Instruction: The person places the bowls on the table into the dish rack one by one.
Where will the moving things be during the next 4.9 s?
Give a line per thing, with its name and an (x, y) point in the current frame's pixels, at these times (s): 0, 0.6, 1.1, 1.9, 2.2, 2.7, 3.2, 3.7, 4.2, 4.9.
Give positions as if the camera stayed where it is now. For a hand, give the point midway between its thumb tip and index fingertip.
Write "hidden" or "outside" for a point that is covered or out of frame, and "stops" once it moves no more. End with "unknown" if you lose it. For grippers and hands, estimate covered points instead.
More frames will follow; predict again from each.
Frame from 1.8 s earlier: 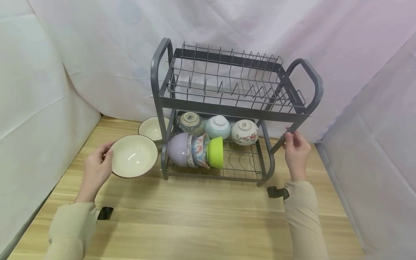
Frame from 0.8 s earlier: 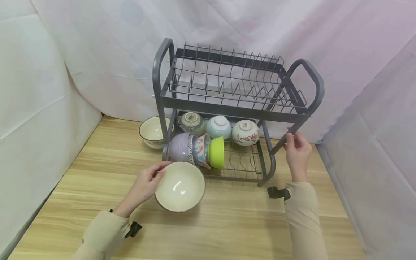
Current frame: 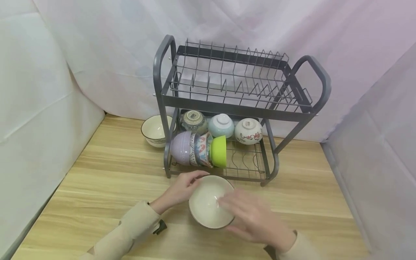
cream bowl with brown rim: (212, 201) (216, 207) (222, 203) (247, 161) (248, 155) (241, 152) (237, 151) (232, 151) stops
left hand: (206, 179) (209, 183) (198, 172) (167, 151) stops
right hand: (221, 217) (223, 235) (226, 233) (254, 173) (258, 158) (249, 152) (241, 153) (231, 156) (241, 154) (308, 127)

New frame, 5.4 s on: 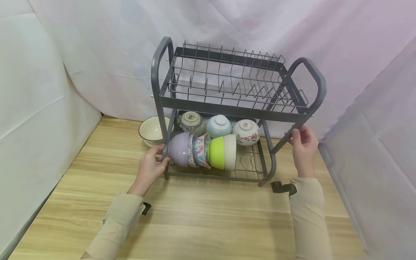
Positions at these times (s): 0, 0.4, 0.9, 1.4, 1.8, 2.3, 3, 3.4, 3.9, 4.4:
cream bowl with brown rim and leaf pattern: (153, 132) (153, 132) (153, 132) (154, 132) (154, 131) (153, 131) (150, 128) (144, 130) (132, 149) (137, 172)
left hand: (165, 153) (162, 148) (142, 121) (138, 127) (138, 131) (136, 124) (131, 120) (121, 123) (109, 140) (115, 160)

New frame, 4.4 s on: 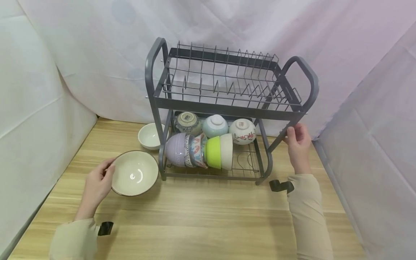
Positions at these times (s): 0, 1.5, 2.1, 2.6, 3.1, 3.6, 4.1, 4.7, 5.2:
cream bowl with brown rim and leaf pattern: (134, 173) (197, 200) (207, 200) (208, 200) (211, 201) (218, 200) (240, 179) (254, 154) (246, 153)
left hand: (111, 162) (185, 183) (195, 181) (198, 180) (202, 181) (195, 172) (160, 150) stops
right hand: (290, 127) (281, 139) (211, 225) (213, 225) (215, 227) (220, 228) (244, 203) (265, 161) (256, 155)

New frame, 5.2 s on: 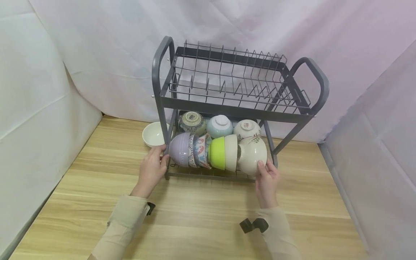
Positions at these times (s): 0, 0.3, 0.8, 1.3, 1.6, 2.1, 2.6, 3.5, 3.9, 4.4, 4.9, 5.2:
left hand: (166, 151) (166, 151) (166, 151) (165, 152) (166, 151) (166, 151) (165, 152) (166, 152) (164, 150) (141, 131) stops
right hand: (261, 157) (255, 156) (248, 155) (245, 159) (245, 159) (247, 159) (282, 149) (298, 128) stops

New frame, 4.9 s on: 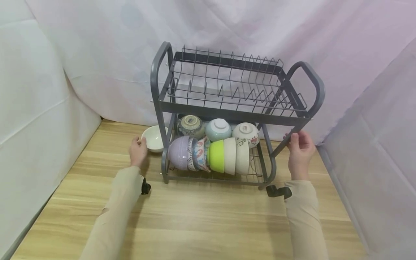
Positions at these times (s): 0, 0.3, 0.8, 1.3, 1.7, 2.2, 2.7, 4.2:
small plain white bowl: (155, 139) (155, 138) (151, 143) (141, 156) (135, 171) (150, 189) (175, 200) (209, 206)
left hand: (138, 137) (140, 137) (134, 140) (120, 149) (116, 161) (135, 174) (165, 181) (204, 186)
right hand: (295, 131) (295, 131) (295, 131) (295, 131) (294, 131) (295, 131) (294, 131) (218, 232)

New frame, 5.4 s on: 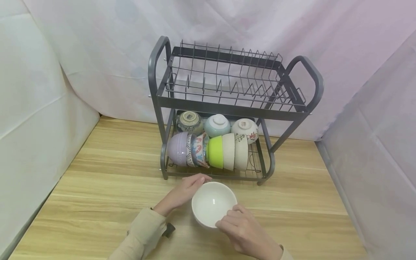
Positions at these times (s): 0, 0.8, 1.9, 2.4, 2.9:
small plain white bowl: (214, 205) (250, 189) (265, 155) (258, 154) (255, 154)
left hand: (208, 179) (160, 145) (162, 147) stops
right hand: (219, 232) (264, 204) (275, 162) (265, 159) (259, 158)

